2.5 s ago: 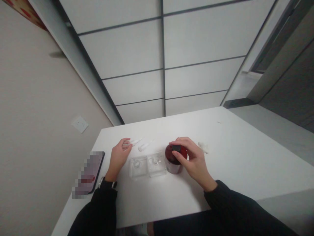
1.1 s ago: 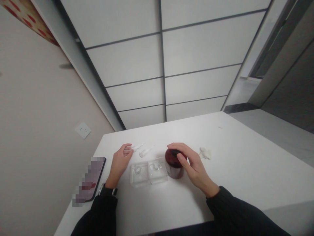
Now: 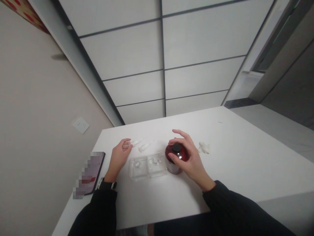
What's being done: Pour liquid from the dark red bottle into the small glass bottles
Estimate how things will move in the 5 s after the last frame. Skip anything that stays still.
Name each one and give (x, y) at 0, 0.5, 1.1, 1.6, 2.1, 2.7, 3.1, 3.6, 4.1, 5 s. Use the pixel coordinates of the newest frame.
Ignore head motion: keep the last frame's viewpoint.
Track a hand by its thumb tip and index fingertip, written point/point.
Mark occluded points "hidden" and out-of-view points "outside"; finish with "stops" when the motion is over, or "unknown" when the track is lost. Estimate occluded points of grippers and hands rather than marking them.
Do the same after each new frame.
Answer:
dark red bottle: (175, 159) (174, 159) (174, 157) (175, 158) (172, 155) (173, 155) (176, 155) (177, 154) (174, 154) (170, 142)
black bottle cap: (177, 147) (177, 147) (178, 145) (179, 145) (176, 143) (176, 143) (177, 143) (177, 142) (173, 143) (170, 133)
small square glass bottle: (139, 168) (139, 168) (139, 168) (139, 168) (139, 168) (139, 168) (139, 168) (139, 167) (138, 167) (139, 153)
small square glass bottle: (156, 165) (156, 165) (156, 165) (156, 165) (156, 165) (156, 165) (156, 165) (156, 165) (157, 165) (154, 152)
white spray pump with tube: (136, 143) (135, 143) (126, 149) (132, 160) (136, 164) (136, 164) (136, 164) (136, 162) (136, 161) (137, 148)
white spray pump with tube: (144, 147) (144, 147) (144, 147) (144, 147) (144, 147) (133, 140) (147, 156) (158, 160) (155, 156) (152, 145)
left hand: (132, 145)/(131, 141) (132, 145)/(131, 141) (118, 151)/(120, 144) (129, 164)/(135, 155) (129, 145)/(132, 139) (134, 144)/(134, 137) (144, 157)/(148, 154) (153, 168)/(165, 150) (149, 176)/(129, 148) (147, 160)/(140, 144)
right hand: (168, 154)/(172, 143) (176, 147)/(171, 146) (172, 145)/(172, 144) (173, 146)/(172, 145) (173, 145)/(171, 143) (173, 145)/(169, 142) (174, 145)/(171, 143) (174, 145)/(170, 141) (168, 156)/(169, 138) (164, 154)/(170, 134)

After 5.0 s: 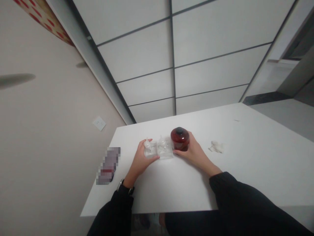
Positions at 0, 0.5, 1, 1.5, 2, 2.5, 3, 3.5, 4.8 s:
left hand: (158, 156)/(151, 141) (158, 154)/(151, 140) (150, 145)/(147, 140) stops
right hand: (174, 150)/(180, 132) (173, 151)/(181, 130) (172, 150)/(181, 129) (173, 148)/(182, 129) (173, 148)/(182, 129) (173, 148)/(182, 129) (174, 148)/(182, 129) (177, 144)/(183, 128) (181, 142)/(183, 128)

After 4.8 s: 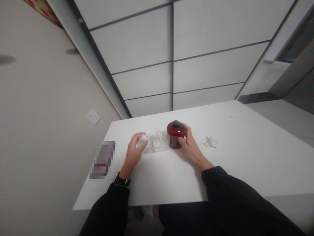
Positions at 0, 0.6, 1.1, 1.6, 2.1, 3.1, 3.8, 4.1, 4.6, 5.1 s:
left hand: (146, 140)/(145, 136) (161, 137)/(159, 125) (160, 140)/(163, 115) (160, 140)/(163, 119) (163, 139)/(166, 117) (162, 141)/(164, 118) (161, 139)/(164, 122) (162, 138)/(160, 134) (162, 138)/(162, 123) (157, 149)/(156, 120)
right hand: (178, 137)/(180, 124) (173, 138)/(180, 123) (172, 139)/(179, 122) (172, 139)/(179, 122) (173, 138)/(179, 122) (173, 138)/(178, 122) (173, 137)/(178, 122) (173, 137)/(178, 123) (174, 137)/(178, 122) (171, 140)/(178, 123)

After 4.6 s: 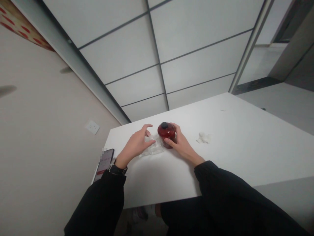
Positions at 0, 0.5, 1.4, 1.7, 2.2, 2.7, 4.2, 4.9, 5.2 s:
small square glass bottle: hidden (145, 147) (141, 150) (141, 151) (141, 152) (141, 151) (141, 155) stops
white spray pump with tube: hidden hidden (138, 146) (138, 146) (139, 147) (138, 145) (130, 141) (122, 136) (135, 138)
left hand: (155, 141)/(153, 127) (151, 152)/(147, 124) (146, 154)/(141, 144) (145, 155)/(138, 145) (145, 155)/(138, 146) (145, 155)/(139, 143) (131, 143)/(125, 130) (121, 135)/(115, 129) (137, 137)/(132, 132)
right hand: (164, 139)/(168, 124) (162, 142)/(169, 124) (162, 147)/(169, 125) stops

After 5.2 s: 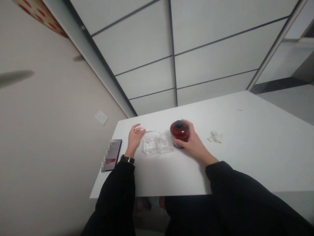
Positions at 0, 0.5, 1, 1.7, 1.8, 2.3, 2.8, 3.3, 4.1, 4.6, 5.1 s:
white spray pump with tube: (163, 137) (163, 137) (163, 136) (162, 136) (162, 136) (162, 136) (161, 135) (156, 129) (154, 128) (142, 126) (142, 132)
left hand: (146, 130)/(140, 125) (159, 139)/(161, 127) (164, 141)/(169, 132) (164, 142)/(167, 134) (163, 141)/(167, 134) (165, 140)/(165, 134) (166, 140)/(165, 134) (160, 131)/(162, 124) (158, 132)/(159, 124) (144, 125)/(143, 124) (145, 135)/(144, 132)

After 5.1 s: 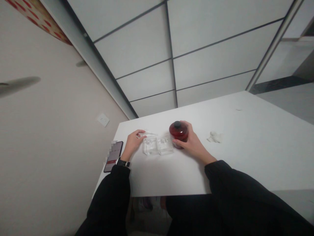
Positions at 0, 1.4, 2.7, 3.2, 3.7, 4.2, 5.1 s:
dark red bottle: (179, 134) (185, 137) (190, 137) (196, 141) (185, 148) (182, 148) (178, 165)
black bottle cap: (178, 125) (182, 126) hidden (182, 132) stops
left hand: (145, 137)/(145, 133) (192, 126)/(192, 125) (184, 130)/(188, 130) (167, 124)/(169, 116) (160, 152)/(158, 136) (159, 145)/(158, 138) (154, 161)/(148, 145)
right hand: (172, 140)/(179, 122) (178, 143)/(181, 126) (185, 146)/(185, 125) (191, 151)/(191, 130) (179, 157)/(182, 136) (174, 157)/(181, 137) (171, 172)/(181, 152)

